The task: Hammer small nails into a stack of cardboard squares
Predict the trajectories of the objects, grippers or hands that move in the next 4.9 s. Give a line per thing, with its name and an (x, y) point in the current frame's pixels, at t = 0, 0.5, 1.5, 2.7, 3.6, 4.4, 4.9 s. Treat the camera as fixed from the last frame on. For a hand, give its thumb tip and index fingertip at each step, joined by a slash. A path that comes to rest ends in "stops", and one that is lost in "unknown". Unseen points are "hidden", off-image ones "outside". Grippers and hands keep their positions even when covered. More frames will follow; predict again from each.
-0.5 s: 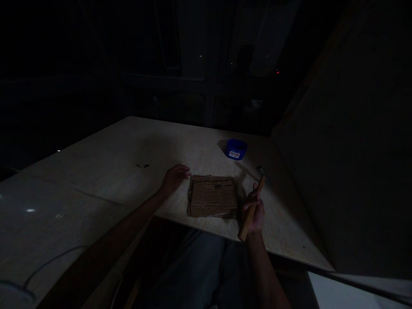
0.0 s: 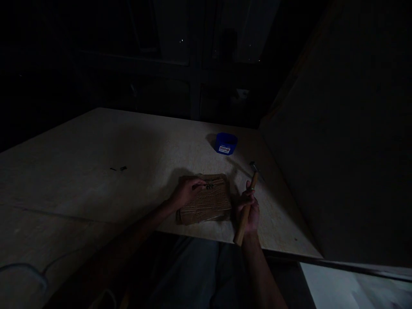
wooden-handled hammer: (248, 203) (243, 201) (236, 200) (232, 200) (225, 206) (222, 191) (227, 196)
right hand: (251, 196)/(255, 182) (243, 194)/(250, 182) (232, 194)/(236, 185) (224, 196)/(223, 187) (222, 211)/(215, 203) (218, 184)/(220, 184) (222, 188)/(221, 186)

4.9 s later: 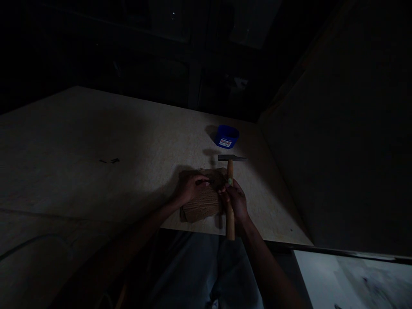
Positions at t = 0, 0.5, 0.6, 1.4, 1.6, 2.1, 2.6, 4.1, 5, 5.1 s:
wooden-handled hammer: (230, 191) (232, 192) (233, 193) (247, 195) (247, 196) (246, 196) (246, 195) (239, 195) stops
small dark nail: (116, 160) (116, 160) (116, 160) hidden hidden hidden hidden (204, 176) (206, 180) (207, 180)
left hand: (207, 183)/(210, 181) (207, 184)/(209, 179) (205, 185)/(208, 176) (108, 169)/(110, 164) (117, 164)/(115, 163) (103, 164)/(111, 163) (105, 152)/(115, 157) (202, 177)/(202, 175) (204, 180)/(206, 180) (203, 180)/(206, 180)
right hand: (226, 183)/(224, 181) (228, 185)/(227, 184) (229, 186)/(229, 185) (248, 191)/(251, 175) (247, 190)/(251, 175) (246, 190)/(249, 175) (246, 190)/(250, 175) (234, 189)/(235, 179) stops

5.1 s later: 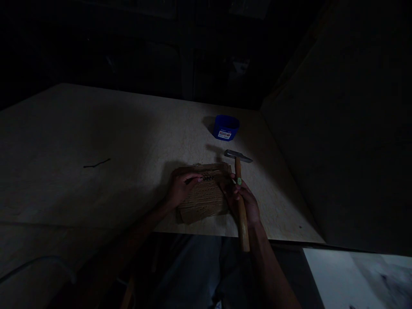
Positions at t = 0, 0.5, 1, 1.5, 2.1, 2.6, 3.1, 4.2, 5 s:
wooden-handled hammer: (241, 194) (239, 194) (240, 206) (242, 211) (243, 214) (240, 212) (233, 209) (230, 213) (235, 200)
right hand: (234, 187)/(235, 178) (233, 186)/(233, 176) (232, 201)/(228, 195) (232, 205)/(225, 195) (230, 209)/(223, 198) (230, 208)/(220, 194) (223, 206)/(214, 193) (221, 209)/(213, 205) (227, 190)/(224, 191)

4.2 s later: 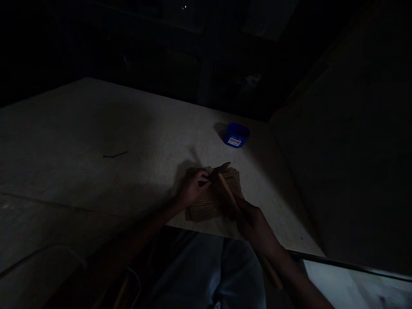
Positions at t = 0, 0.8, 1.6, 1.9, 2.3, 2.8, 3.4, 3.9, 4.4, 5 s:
wooden-handled hammer: (239, 215) (246, 203) (238, 207) (239, 207) (240, 207) (239, 209) (240, 208) (242, 208) (262, 218) (268, 218)
left hand: (209, 182)/(209, 177) (215, 183)/(218, 179) (215, 184)/(217, 179) (220, 183)/(222, 178) (220, 185)/(224, 178) (220, 183)/(221, 182) (221, 183)/(221, 182) (192, 182)/(191, 169) (104, 164)/(105, 158) (97, 162)/(103, 161)
right hand: (232, 210)/(223, 206) (239, 193)/(235, 193) (234, 196)/(230, 195) (235, 196)/(232, 195) (236, 197)/(233, 193) (237, 197)/(233, 194) (237, 198)/(233, 195) (239, 199)/(234, 195) (258, 212)/(256, 197) (263, 217)/(260, 206)

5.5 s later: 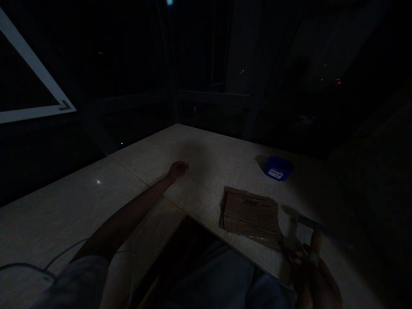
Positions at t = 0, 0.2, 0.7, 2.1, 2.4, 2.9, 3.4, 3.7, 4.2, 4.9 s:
wooden-handled hammer: (313, 264) (311, 266) (311, 267) (300, 250) (274, 218) (279, 225) (274, 231) (277, 236) (286, 255) (276, 236)
small dark nail: hidden hidden (236, 187) (246, 199) (245, 198) (243, 196) (243, 198) (243, 200) (243, 202) (248, 207)
left hand: (188, 162)/(188, 167) (200, 162)/(196, 170) (239, 184)/(235, 184) (242, 199)/(246, 199) (242, 199)/(245, 197) (242, 196)/(243, 196) (239, 192)/(239, 190) (239, 192)/(238, 191) (241, 202)/(242, 201) (246, 208)/(249, 206)
right hand: (300, 257)/(300, 250) (302, 254)/(301, 250) (303, 252)/(302, 246) (295, 239)/(299, 230) (267, 211)/(262, 210) (272, 215)/(270, 209) (268, 218)/(265, 214) (273, 220)/(269, 215) (281, 236)/(275, 231) (269, 226)/(264, 221)

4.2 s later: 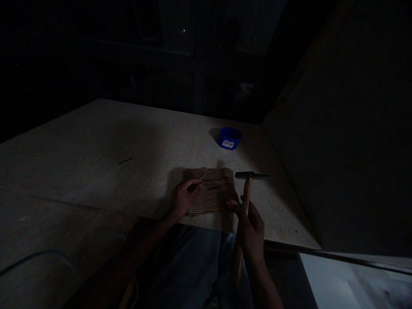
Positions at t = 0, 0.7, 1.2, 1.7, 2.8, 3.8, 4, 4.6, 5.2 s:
wooden-handled hammer: (243, 219) (234, 206) (231, 210) (234, 211) (230, 220) (242, 229) (244, 231) (259, 238) (269, 221)
small dark nail: (202, 183) (208, 186) (208, 188) (209, 188) hidden hidden hidden (205, 189) (205, 189)
left hand: (201, 184)/(202, 182) (206, 188)/(209, 184) (206, 189)/(210, 188) (206, 190)/(209, 185) (205, 192)/(205, 187) (206, 191)/(207, 187) (206, 191)/(209, 185) (182, 179)/(185, 172) (119, 167)/(120, 163)
right hand: (238, 204)/(233, 201) (228, 200)/(223, 196) (225, 202)/(220, 200) (229, 204)/(223, 202) (224, 220)/(216, 215) (235, 224)/(233, 226) (236, 226)/(232, 221) (253, 237)/(247, 225) (262, 219)/(260, 209)

